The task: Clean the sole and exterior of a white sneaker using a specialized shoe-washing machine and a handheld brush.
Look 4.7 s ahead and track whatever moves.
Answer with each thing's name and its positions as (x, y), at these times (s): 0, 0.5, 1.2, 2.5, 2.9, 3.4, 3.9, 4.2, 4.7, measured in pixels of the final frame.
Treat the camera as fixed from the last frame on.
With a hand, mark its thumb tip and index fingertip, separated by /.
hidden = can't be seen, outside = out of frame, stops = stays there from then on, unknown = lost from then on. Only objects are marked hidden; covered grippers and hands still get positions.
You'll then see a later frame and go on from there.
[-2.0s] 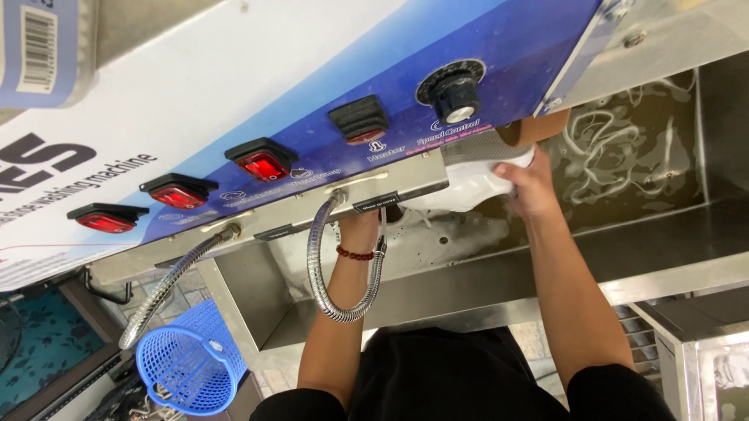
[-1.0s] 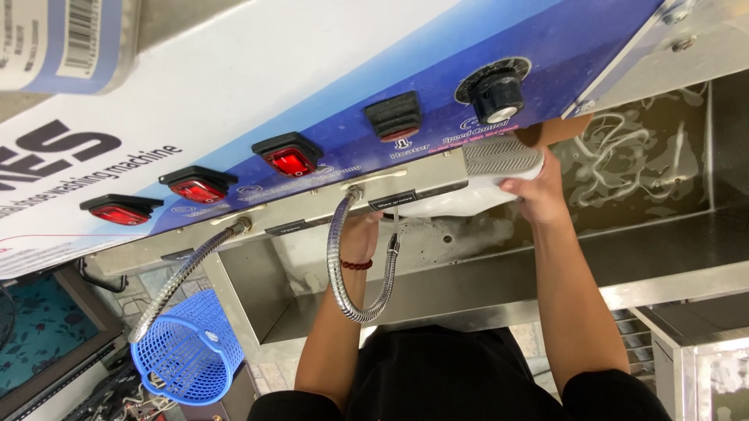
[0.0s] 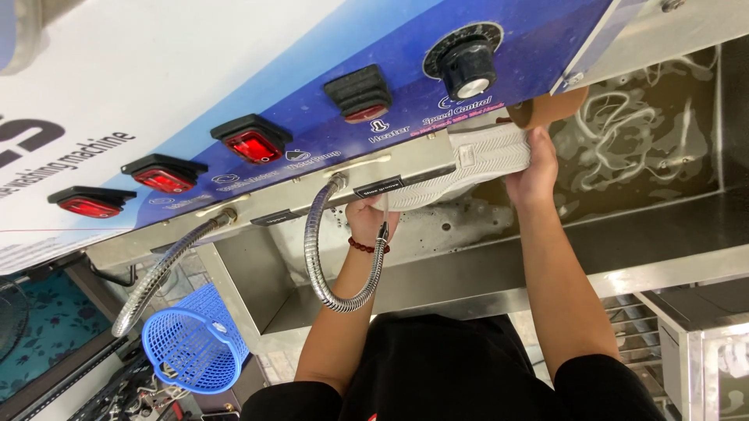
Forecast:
white sneaker: (461, 167) (458, 164) (465, 174) (430, 190) (446, 184) (433, 191) (415, 188) (415, 190) (408, 190)
left hand: (375, 195)/(379, 178) (338, 175)/(362, 156) (350, 169)/(379, 150) (326, 182)/(337, 171) (338, 169)/(356, 154) (325, 170)/(348, 152) (311, 165)/(332, 147) (315, 164)/(337, 149) (312, 174)/(330, 162)
right hand: (538, 128)/(517, 112) (530, 117)/(514, 104) (551, 158)/(535, 140) (492, 156)/(482, 142) (515, 155)/(507, 140) (490, 168)/(492, 148) (462, 148)/(462, 133) (468, 148)/(465, 136) (464, 144)/(456, 129)

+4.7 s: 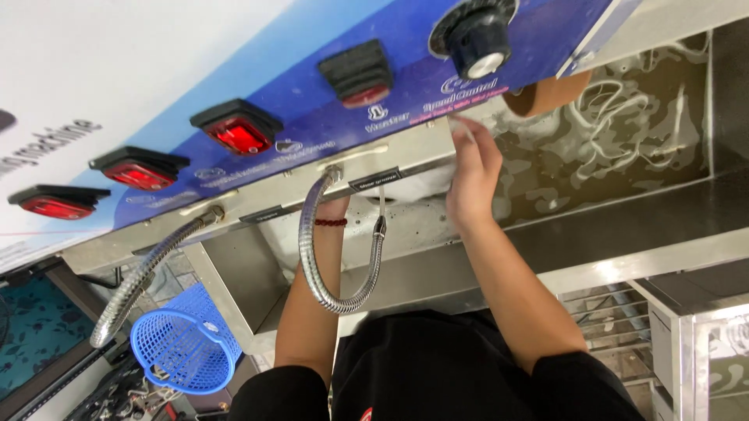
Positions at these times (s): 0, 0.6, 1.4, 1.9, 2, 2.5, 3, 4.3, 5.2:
white sneaker: (404, 184) (386, 191) (370, 198) (377, 199) (376, 201) (358, 223) (355, 218) (360, 216) (345, 231)
left hand: (305, 170)/(323, 158) (277, 185)/(303, 162) (294, 215)/(309, 196) (297, 200)/(307, 183) (294, 206)/(306, 184) (336, 265)/(309, 214) (310, 256)/(302, 220) (330, 234)/(320, 205) (300, 272)/(294, 227)
right hand: (461, 134)/(452, 120) (454, 119)/(439, 111) (464, 105)/(443, 89) (460, 90)/(439, 76) (464, 97)/(444, 80) (431, 112)/(412, 101) (427, 112)/(407, 107) (418, 125)/(401, 119) (412, 130)/(397, 124)

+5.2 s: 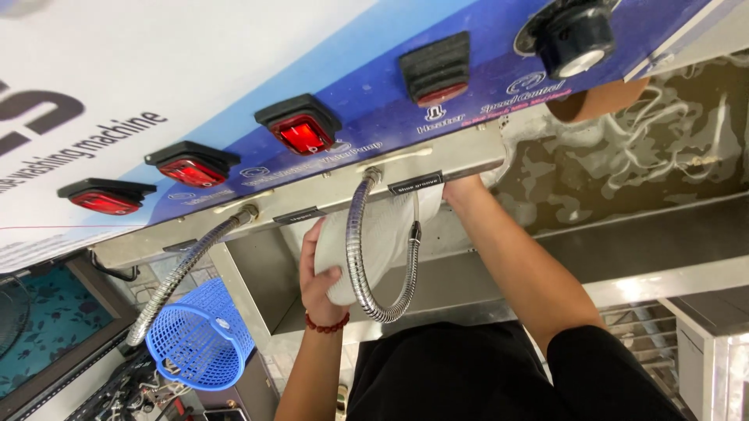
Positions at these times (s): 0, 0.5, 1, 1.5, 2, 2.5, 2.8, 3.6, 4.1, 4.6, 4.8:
white sneaker: (377, 226) (376, 228) (376, 227) (371, 229) (382, 221) (381, 218) (387, 218) (384, 220) (397, 210) (385, 212) (388, 209)
left hand: (335, 266)/(328, 221) (335, 280)/(327, 237) (336, 277)/(331, 234) (340, 282)/(331, 244) (363, 250)/(352, 212) (348, 247)/(343, 209) (353, 245)/(349, 213) (336, 246)/(334, 211) (349, 235)/(349, 201) (328, 233)/(336, 200) (327, 219)/(341, 207)
right hand: (445, 126)/(429, 119) (440, 131)/(426, 124) (440, 129)/(427, 121) (428, 138)/(417, 132) (446, 112)/(430, 107) (451, 129)/(439, 119) (459, 126)/(453, 115) (462, 131)/(454, 120) (477, 120)/(461, 111) (474, 118)/(465, 101) (477, 106)/(467, 92)

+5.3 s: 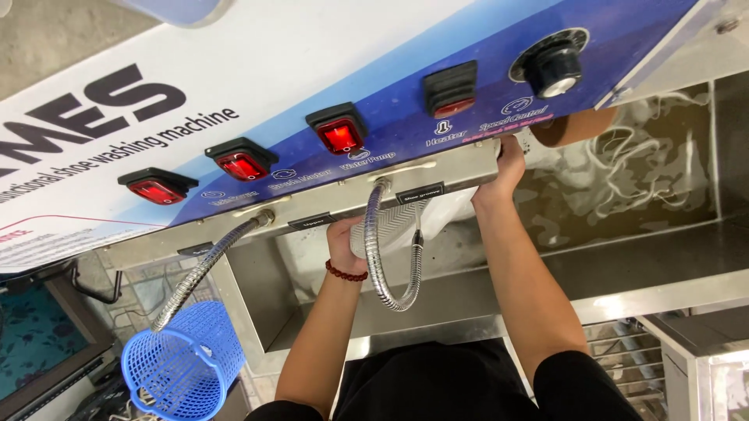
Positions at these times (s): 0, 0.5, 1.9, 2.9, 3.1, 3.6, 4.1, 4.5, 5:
white sneaker: (426, 210) (443, 202) (460, 196) (448, 199) (454, 197) (459, 201) (463, 198) (476, 200) (467, 201)
left hand: (355, 216)/(376, 210) (350, 186)/(376, 181) (352, 186)/(376, 178) (348, 169)/(370, 160) (345, 168)/(369, 158) (340, 174)/(363, 164) (374, 152)/(402, 140) (384, 155)/(412, 144) (377, 158)/(408, 147)
right hand: (502, 133)/(488, 125) (535, 128)/(516, 115) (557, 146)/(536, 130) (462, 212)/(512, 168) (464, 209)/(517, 169) (463, 214)/(512, 163) (470, 211)/(522, 163) (490, 224)/(551, 179) (481, 229)/(539, 180)

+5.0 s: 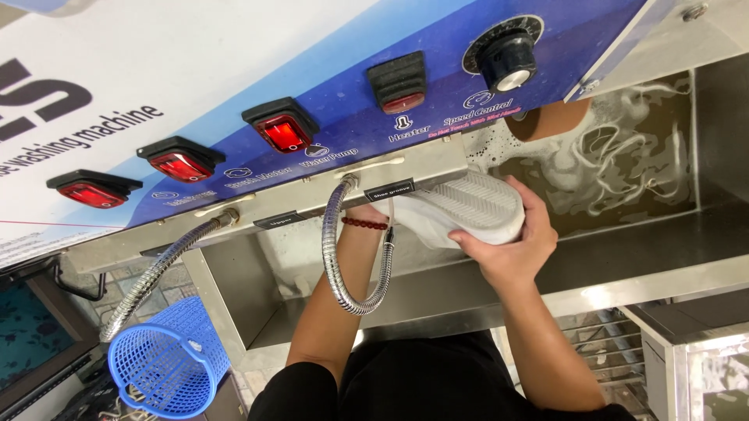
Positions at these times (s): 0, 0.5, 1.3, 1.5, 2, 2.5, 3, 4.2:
white sneaker: (441, 199) (427, 200) (460, 199) (464, 200) (478, 202) (484, 208) (458, 202) (422, 202)
left hand: (352, 154)/(384, 141) (356, 153)/(387, 142) (370, 163)/(388, 159) (370, 165)/(390, 162) (384, 169)/(400, 167) (381, 168)/(406, 162) (369, 162)/(390, 154) (317, 174)/(339, 158)
right hand: (451, 230)/(510, 179) (425, 220)/(481, 168) (474, 236)/(537, 188) (478, 242)/(542, 191) (498, 252)/(562, 200) (513, 268)/(573, 215) (481, 243)/(524, 189) (409, 203)/(438, 159)

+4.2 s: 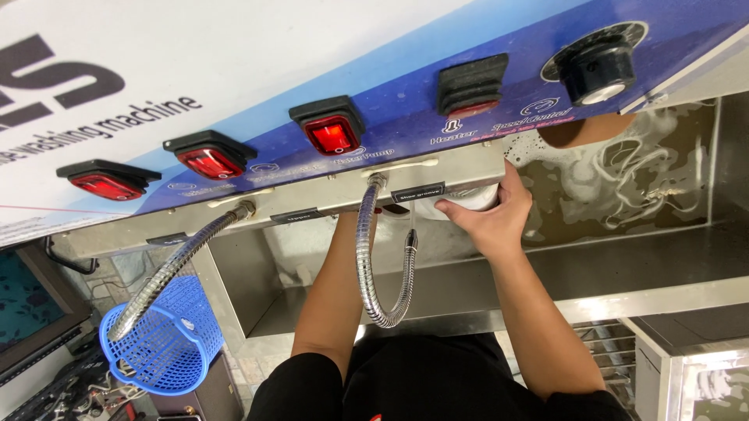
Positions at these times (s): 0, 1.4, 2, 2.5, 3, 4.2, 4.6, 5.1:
white sneaker: (445, 201) hidden (458, 188) (466, 181) (475, 183) (485, 204) (486, 205) (504, 209)
left hand: (335, 164)/(359, 148) (292, 175)/(322, 150) (355, 157)/(373, 150) (375, 142)/(394, 133) (365, 157)/(384, 146) (388, 157)/(410, 140) (401, 143)/(425, 135) (410, 152)/(427, 144)
right hand: (438, 202)/(472, 159) (451, 156)/(464, 122) (493, 171)/(523, 132) (471, 190)/(531, 158) (473, 202)/(543, 176) (503, 234)/(565, 207) (504, 248)/(577, 222) (525, 264)/(603, 244)

